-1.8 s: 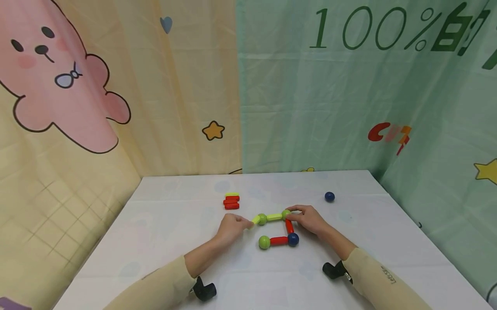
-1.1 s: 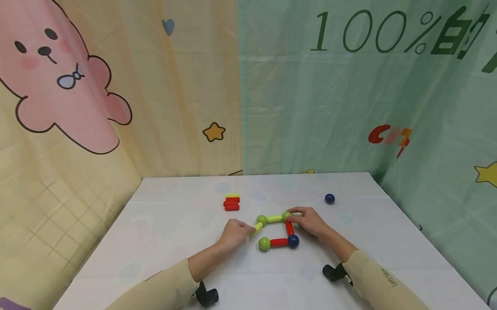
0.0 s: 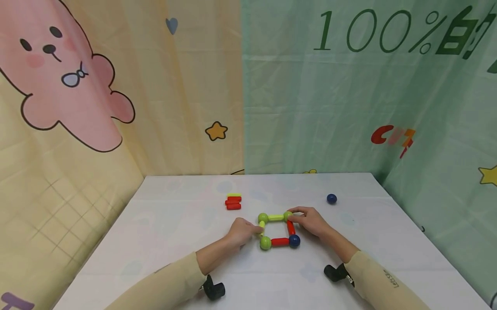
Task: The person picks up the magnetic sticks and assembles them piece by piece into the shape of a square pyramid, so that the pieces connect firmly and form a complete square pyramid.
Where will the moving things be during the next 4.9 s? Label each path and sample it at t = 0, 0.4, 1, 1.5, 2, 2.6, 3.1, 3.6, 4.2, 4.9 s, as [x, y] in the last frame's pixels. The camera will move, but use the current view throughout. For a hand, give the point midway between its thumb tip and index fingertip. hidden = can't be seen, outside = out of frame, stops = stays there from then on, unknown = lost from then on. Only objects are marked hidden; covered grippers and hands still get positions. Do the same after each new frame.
red magnetic stick: [234, 207] [234, 207] [234, 207] [234, 207] [234, 207] [234, 207] [234, 206] [236, 210] [237, 208] [248, 209]
left hand: [258, 234] [261, 236] [262, 236] [257, 229] [249, 220] [235, 209] [232, 207] [233, 211] [235, 211] [246, 212]

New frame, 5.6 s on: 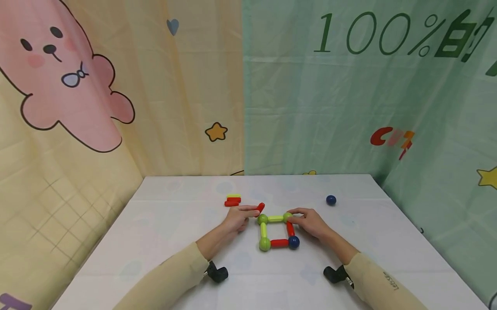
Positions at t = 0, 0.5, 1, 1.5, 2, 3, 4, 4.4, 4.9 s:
red magnetic stick: [259, 209] [268, 208] [264, 208] [262, 209] [263, 209] [263, 209] [263, 209] [263, 208] [269, 205]
left hand: [257, 212] [266, 210] [264, 211] [261, 212] [256, 211] [231, 202] [251, 216] [261, 217] [259, 221]

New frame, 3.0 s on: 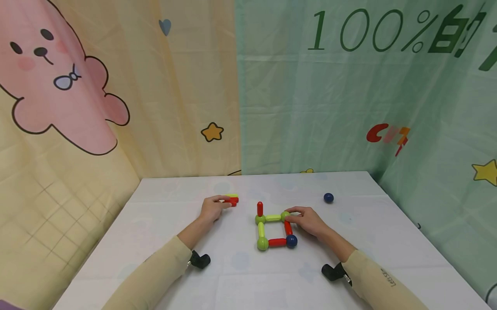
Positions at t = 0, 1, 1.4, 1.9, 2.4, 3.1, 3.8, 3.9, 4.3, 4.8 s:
yellow-green magnetic stick: [261, 230] [261, 230] [262, 229] [258, 225] [261, 221] [271, 219] stops
red magnetic stick: [260, 208] [260, 208] [261, 208] [266, 205] [273, 205] [285, 207] stops
left hand: [228, 202] [248, 215] [258, 217] [256, 221] [253, 227] [260, 220] [258, 220] [258, 219] [255, 215] [244, 208]
right hand: [284, 217] [284, 217] [283, 215] [286, 226] [288, 235] [283, 216] stops

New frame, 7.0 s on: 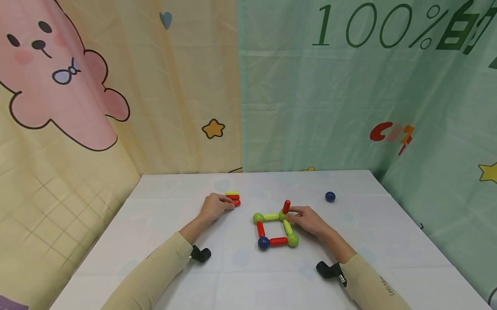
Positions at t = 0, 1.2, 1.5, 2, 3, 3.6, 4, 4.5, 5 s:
red magnetic stick: [286, 207] [286, 207] [286, 207] [286, 207] [286, 207] [286, 208] [286, 207] [288, 209] [294, 221]
red magnetic stick: [235, 204] [245, 205] [249, 206] [258, 207] [258, 208] [259, 209] [258, 208] [261, 205] [271, 204]
left hand: [231, 206] [242, 207] [246, 208] [255, 209] [256, 210] [255, 229] [261, 246] [257, 242] [251, 230]
right hand: [283, 216] [284, 216] [284, 216] [284, 215] [283, 216] [283, 216] [283, 216] [284, 218] [289, 231]

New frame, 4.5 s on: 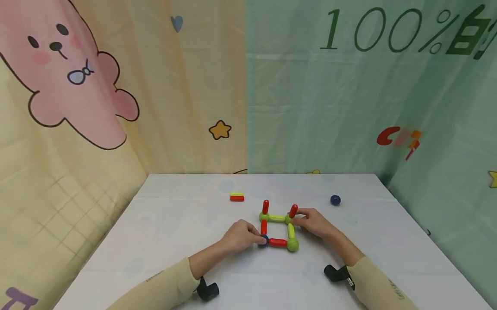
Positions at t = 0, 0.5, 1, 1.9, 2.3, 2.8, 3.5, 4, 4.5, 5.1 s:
yellow-green magnetic stick: [277, 219] [284, 223] [286, 228] stops
red magnetic stick: [293, 211] [298, 223] [297, 234] [294, 238] stops
red magnetic stick: [266, 207] [276, 205] [284, 208] [291, 212] stops
left hand: [261, 243] [256, 231] [257, 224] [260, 219] [260, 219] [249, 205] [239, 199] [238, 201] [240, 203] [244, 202]
right hand: [289, 220] [294, 233] [292, 244] [290, 220] stops

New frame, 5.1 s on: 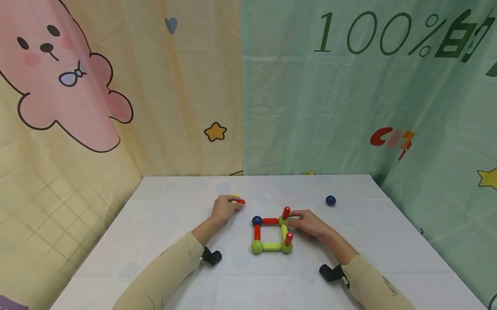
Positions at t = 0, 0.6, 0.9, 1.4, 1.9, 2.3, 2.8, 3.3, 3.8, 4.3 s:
red magnetic stick: [239, 201] [244, 202] [250, 207] [256, 209] stops
left hand: [240, 204] [244, 204] [250, 206] [257, 207] [260, 208] [260, 209] [257, 210] [252, 209] [251, 230] [256, 246]

